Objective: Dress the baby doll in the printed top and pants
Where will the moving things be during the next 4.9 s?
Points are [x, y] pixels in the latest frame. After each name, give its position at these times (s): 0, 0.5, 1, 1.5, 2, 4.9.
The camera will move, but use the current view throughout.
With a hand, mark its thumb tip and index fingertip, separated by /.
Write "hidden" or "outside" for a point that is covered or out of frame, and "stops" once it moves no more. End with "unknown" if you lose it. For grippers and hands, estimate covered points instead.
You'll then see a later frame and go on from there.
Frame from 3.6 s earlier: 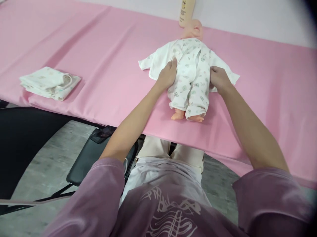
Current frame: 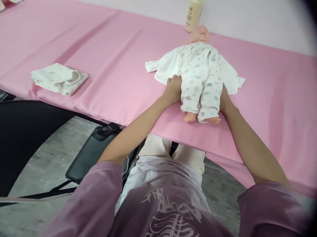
left hand: [189, 88]/[187, 85] [189, 85]/[188, 85] [186, 90]/[187, 86] [180, 90]/[181, 92] [179, 97]/[179, 99] [218, 59]/[208, 67]

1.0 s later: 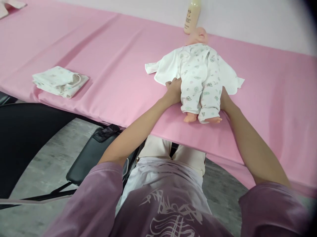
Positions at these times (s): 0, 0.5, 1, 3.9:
left hand: [186, 91]/[187, 88] [180, 91]/[181, 93] [178, 98]/[179, 100] [217, 60]/[207, 69]

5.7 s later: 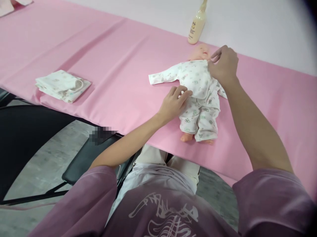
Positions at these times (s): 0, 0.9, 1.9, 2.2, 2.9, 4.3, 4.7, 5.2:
white printed baby pants: [200, 117] [200, 117] [195, 116] [196, 116] [194, 119] [194, 118] [194, 119] [193, 122]
left hand: [185, 98]/[190, 95] [177, 110]/[176, 110] [174, 129]/[175, 124] [179, 136]/[175, 126] [168, 135]/[167, 131] [199, 142]/[197, 138] [191, 138]/[195, 139] [186, 142]/[190, 143]
right hand: [212, 59]/[212, 57] [203, 125]/[204, 119] [190, 130]/[187, 129] [189, 132]/[189, 128] [191, 137]/[189, 135] [211, 144]/[214, 135] [213, 142]/[213, 138] [211, 152]/[213, 147]

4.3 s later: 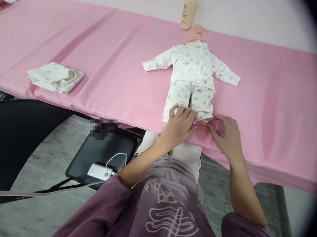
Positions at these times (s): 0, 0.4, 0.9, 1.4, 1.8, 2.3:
left hand: [197, 124]/[195, 120] [189, 120]/[193, 121] [184, 125]/[188, 125] [172, 125]/[175, 118] [169, 104]/[168, 104] [190, 78]/[190, 73]
right hand: [209, 125]/[212, 117] [211, 123]/[212, 120] [210, 133]/[211, 127] [205, 132]/[208, 123] [209, 111]/[210, 107] [194, 80]/[198, 81]

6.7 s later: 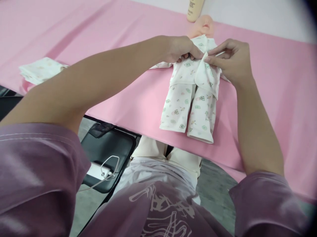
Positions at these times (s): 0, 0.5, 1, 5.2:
right hand: [199, 62]/[210, 56] [200, 60]/[208, 54] [199, 63]/[211, 52] [210, 57]/[214, 56]

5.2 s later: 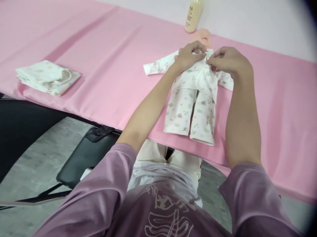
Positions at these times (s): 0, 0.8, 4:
right hand: [208, 65]/[211, 65] [210, 60]/[212, 63] [207, 57]/[208, 52]

